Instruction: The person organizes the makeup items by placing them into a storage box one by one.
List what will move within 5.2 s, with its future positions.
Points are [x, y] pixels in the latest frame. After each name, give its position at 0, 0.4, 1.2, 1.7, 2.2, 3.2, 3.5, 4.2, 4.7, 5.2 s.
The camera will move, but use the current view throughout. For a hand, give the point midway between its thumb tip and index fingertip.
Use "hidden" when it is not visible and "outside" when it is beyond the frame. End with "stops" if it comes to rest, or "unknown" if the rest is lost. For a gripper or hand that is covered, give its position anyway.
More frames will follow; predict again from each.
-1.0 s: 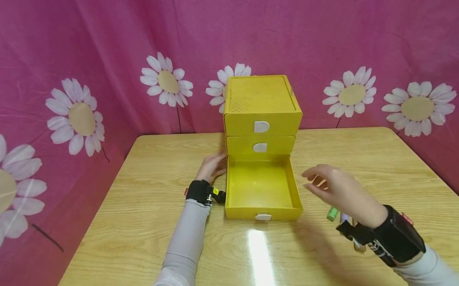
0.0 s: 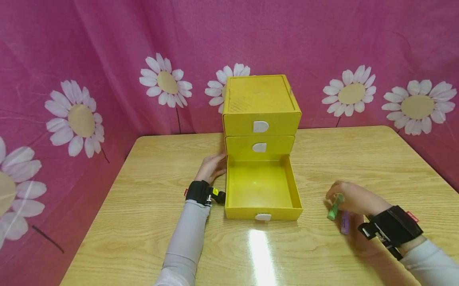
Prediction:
green lip balm tube: [335, 207] [331, 204] [321, 177] [282, 166] [247, 173] [232, 180] stops
right hand: [329, 201] [327, 203] [320, 180] [281, 168] [249, 173] [234, 181] [233, 179] [233, 179] [238, 170] [298, 163]

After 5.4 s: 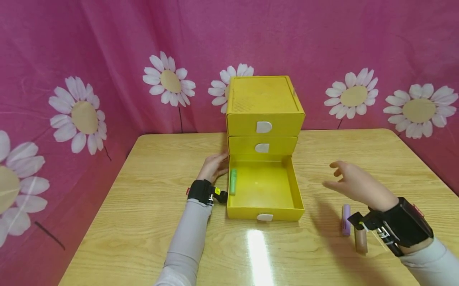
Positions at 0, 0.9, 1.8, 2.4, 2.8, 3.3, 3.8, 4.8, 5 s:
purple lip balm tube: [346, 220] [342, 218] [342, 196] [291, 166] [262, 168] [245, 178] [240, 181] stops
right hand: [323, 175] [341, 208] [337, 187] [288, 158] [261, 162] [246, 175] [241, 178] stops

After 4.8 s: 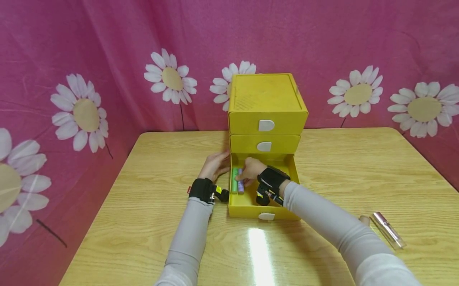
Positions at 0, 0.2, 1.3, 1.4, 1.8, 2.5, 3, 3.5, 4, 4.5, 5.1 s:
tan makeup tube: [364, 220] [364, 220] [364, 220] [364, 220] [364, 220] [366, 236] [364, 233] [347, 205] [331, 178] [281, 168] [255, 173]
right hand: [241, 178] [241, 178] [295, 163] [305, 164] [342, 179] [362, 218] [356, 223] unknown

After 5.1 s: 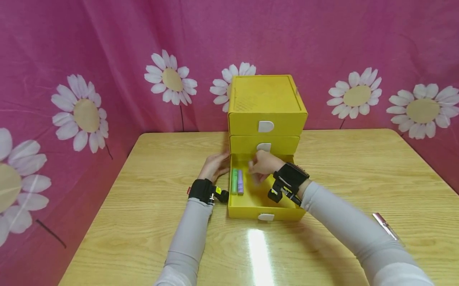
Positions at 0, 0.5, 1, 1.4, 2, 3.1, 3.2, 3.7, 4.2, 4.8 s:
tan makeup tube: [255, 173] [248, 179] stops
clear and rose-gold lipstick: [387, 229] [387, 229] [387, 229] [387, 229] [387, 229] [387, 229] [387, 229] [387, 229] [384, 228] [359, 186]
right hand: [253, 172] [248, 174] [247, 176] [247, 176] [245, 168] [340, 177] [350, 183] [372, 210] [373, 216] [347, 178]

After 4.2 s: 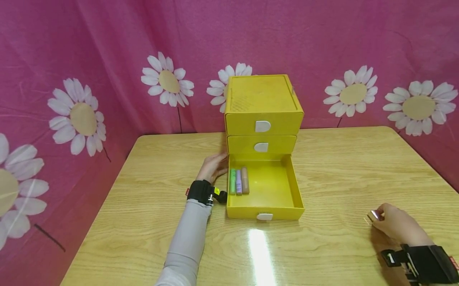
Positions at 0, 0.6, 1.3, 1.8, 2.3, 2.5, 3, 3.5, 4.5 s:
clear and rose-gold lipstick: [382, 225] [356, 183] [272, 166] [256, 172] [253, 176] [253, 176] [252, 178] [250, 174] [250, 174]
right hand: [371, 214] [344, 176] [270, 166] [258, 175] [255, 176] [254, 175] [253, 175] [251, 171] [265, 215]

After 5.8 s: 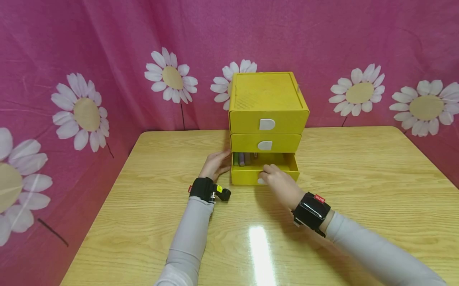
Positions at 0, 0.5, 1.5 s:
right hand: [263, 178] [263, 165] unknown

